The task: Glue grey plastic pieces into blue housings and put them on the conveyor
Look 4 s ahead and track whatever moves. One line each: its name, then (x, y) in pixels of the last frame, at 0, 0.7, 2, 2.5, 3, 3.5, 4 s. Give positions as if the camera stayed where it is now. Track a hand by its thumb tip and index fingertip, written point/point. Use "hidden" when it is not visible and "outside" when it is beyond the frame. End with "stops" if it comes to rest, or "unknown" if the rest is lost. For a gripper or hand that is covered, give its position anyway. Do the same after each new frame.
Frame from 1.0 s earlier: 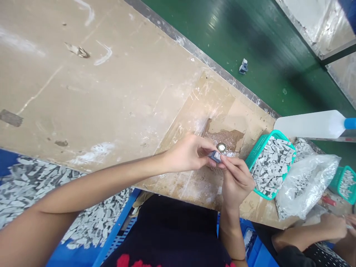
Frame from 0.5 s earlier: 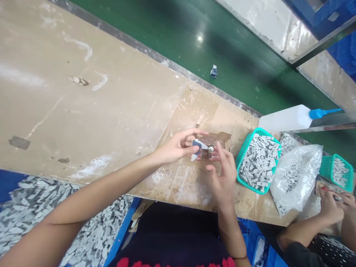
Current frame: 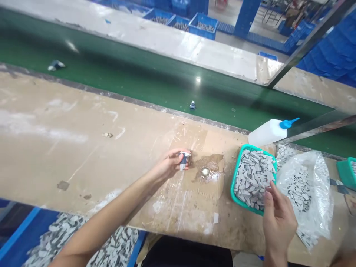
blue housing with grey tip: (184, 158) hidden (82, 71) stops
blue housing with grey tip: (192, 105) (192, 105) (179, 153) (186, 153) (189, 156) (198, 173) (199, 177)
small grey plastic piece: hidden hidden (208, 175) (204, 172) (203, 172) (204, 177) (199, 176)
left hand: (187, 156)/(188, 153) (190, 96)/(184, 93) (185, 156)/(185, 142) (187, 161)/(189, 155) (189, 163)/(190, 157) (196, 180)/(201, 171) (197, 183)/(202, 175)
right hand: (268, 196)/(273, 184) (286, 201)/(291, 192) (214, 181)/(211, 173) (207, 178)/(205, 172) (206, 178)/(203, 172) (208, 180)/(207, 175) (205, 182)/(200, 176)

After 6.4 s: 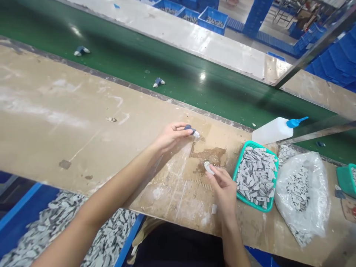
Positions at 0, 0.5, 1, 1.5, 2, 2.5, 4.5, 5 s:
blue housing with grey tip: (191, 131) (177, 139) (179, 147) (180, 148) (193, 168) (192, 170) (157, 81) (157, 81)
left hand: (194, 132)/(190, 126) (185, 137)/(186, 127) (193, 147)/(195, 143) (194, 150)/(197, 145) (203, 176)/(207, 168) (201, 175)/(205, 171) unknown
right hand: (210, 175)/(209, 166) (211, 169)/(210, 162) (207, 169)/(206, 164) (208, 169)/(208, 163) (215, 175)/(216, 169) (211, 177)/(206, 170) unknown

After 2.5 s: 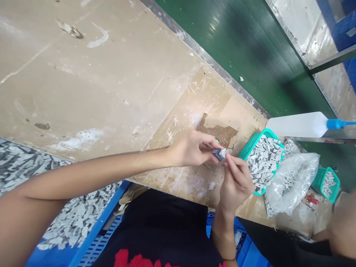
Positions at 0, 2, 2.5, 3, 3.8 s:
blue housing with grey tip: (218, 155) outside stops

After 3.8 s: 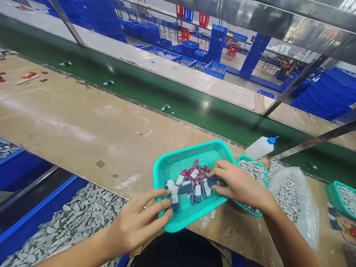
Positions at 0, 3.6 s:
teal basket of red, blue and grey parts: (195, 182) (212, 186)
left hand: (160, 216)/(168, 216) (179, 206)/(191, 209)
right hand: (214, 186)/(209, 181) (259, 198)/(257, 182)

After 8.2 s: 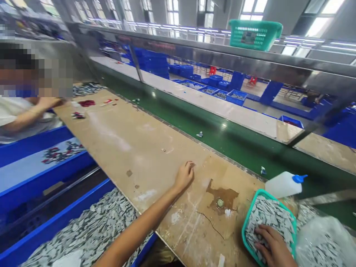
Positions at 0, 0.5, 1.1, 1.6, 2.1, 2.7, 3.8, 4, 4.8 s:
blue housing with grey tip: (263, 171) (263, 171) (263, 161) (244, 177) (213, 178) (209, 184) (212, 175) (212, 177) (217, 192)
small grey plastic piece: hidden hidden (289, 235) (268, 230) (234, 221) (226, 202) (220, 201) (221, 199) (222, 194)
left hand: (193, 169)/(196, 166) (219, 162)/(222, 161) (255, 165)/(252, 163) (228, 175)/(229, 175) (218, 180)/(220, 180) (216, 189)/(220, 187) (212, 178)/(212, 180) (213, 181)/(213, 181) (217, 198)/(218, 193)
right hand: (259, 240)/(255, 233) (267, 236)/(262, 227) (287, 235)/(285, 228) (272, 232)/(266, 225) (236, 225)/(239, 217) (227, 207)/(229, 200) (222, 206)/(221, 200) (223, 206)/(222, 199) (226, 201)/(224, 193)

